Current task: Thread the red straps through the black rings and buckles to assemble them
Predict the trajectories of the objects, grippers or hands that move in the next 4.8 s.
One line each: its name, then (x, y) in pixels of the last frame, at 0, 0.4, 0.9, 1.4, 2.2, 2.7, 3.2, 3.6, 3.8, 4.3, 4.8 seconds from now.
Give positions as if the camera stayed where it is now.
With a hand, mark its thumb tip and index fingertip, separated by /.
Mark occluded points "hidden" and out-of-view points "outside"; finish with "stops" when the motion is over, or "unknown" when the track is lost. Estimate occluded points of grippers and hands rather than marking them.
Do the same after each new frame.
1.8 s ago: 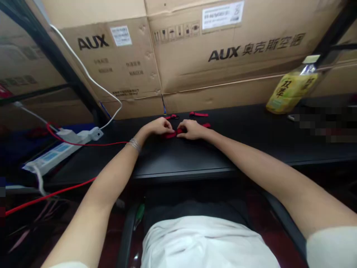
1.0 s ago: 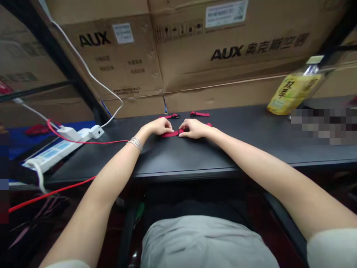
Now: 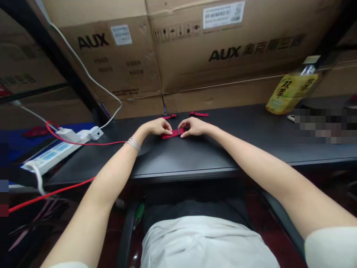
short red strap with black ring: (199, 114) (199, 114) (199, 115) (189, 121) (189, 126) (190, 125) (190, 123) (190, 123) (190, 124) (191, 124) (196, 122)
left hand: (172, 135)/(171, 136) (170, 135)/(168, 135) (170, 130)/(170, 130) (173, 127)/(173, 125) (181, 128)/(180, 124) (183, 124)/(179, 122) (184, 124)/(177, 127) (182, 123)/(178, 124) (182, 123)/(177, 125) (185, 125)/(179, 125) (181, 139)/(181, 132)
right hand: (181, 137)/(178, 130) (183, 130)/(182, 125) (206, 117)/(207, 110) (196, 122)/(193, 120) (185, 126)/(187, 126) (184, 123)/(186, 126) (186, 121)/(187, 124) (184, 121)/(186, 123) (185, 121)/(187, 124) (189, 123)/(190, 124) (196, 124)/(198, 123)

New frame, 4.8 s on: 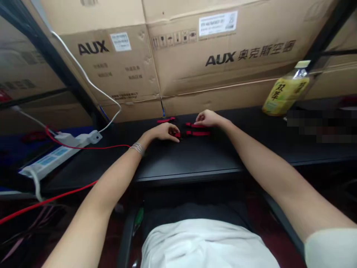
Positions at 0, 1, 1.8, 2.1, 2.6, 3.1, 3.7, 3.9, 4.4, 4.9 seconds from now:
long red strap with black center buckle: (183, 133) (181, 131) (184, 126) (184, 124) (183, 123) (182, 125) (181, 124) (181, 123) (179, 120) (178, 123)
left hand: (180, 142)/(180, 135) (176, 139)/(176, 132) (175, 135)/(174, 134) (168, 130)/(172, 130) (164, 125)/(166, 124) (164, 126)/(166, 123) (164, 125)/(163, 122) (164, 124)/(163, 122) (163, 124)/(160, 123) (160, 123)/(159, 121)
right hand: (195, 127)/(196, 125) (193, 133)/(192, 129) (192, 119)/(189, 117) (197, 118)/(196, 117) (199, 117)/(197, 116) (199, 117)/(200, 115) (198, 116)/(199, 116) (198, 115)/(199, 115) (199, 114)/(199, 113) (194, 117)/(195, 116)

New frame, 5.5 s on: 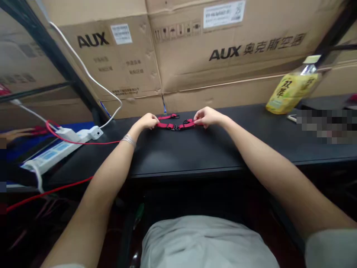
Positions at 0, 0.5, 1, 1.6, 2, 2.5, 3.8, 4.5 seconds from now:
right hand: (192, 125)/(194, 123) (193, 130)/(194, 124) (196, 132)/(194, 127) (198, 131)/(196, 126) (195, 129)/(198, 126) (198, 127)/(199, 123) stops

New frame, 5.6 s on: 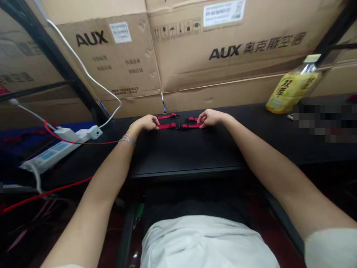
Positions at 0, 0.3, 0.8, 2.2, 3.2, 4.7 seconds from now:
right hand: (201, 129)/(198, 125) (199, 130)/(197, 126) (195, 133)/(193, 128) (196, 134)/(191, 131) (199, 132)/(191, 131) (198, 131)/(186, 131)

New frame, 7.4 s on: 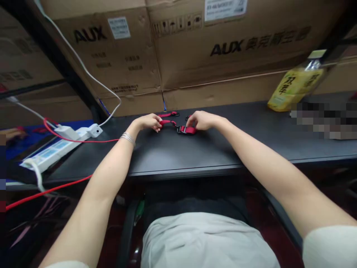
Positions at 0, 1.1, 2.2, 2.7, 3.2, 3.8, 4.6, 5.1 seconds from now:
left hand: (163, 130)/(162, 125) (163, 130)/(159, 125) (163, 125)/(160, 122) (161, 122)/(160, 121) (161, 124)/(160, 123) stops

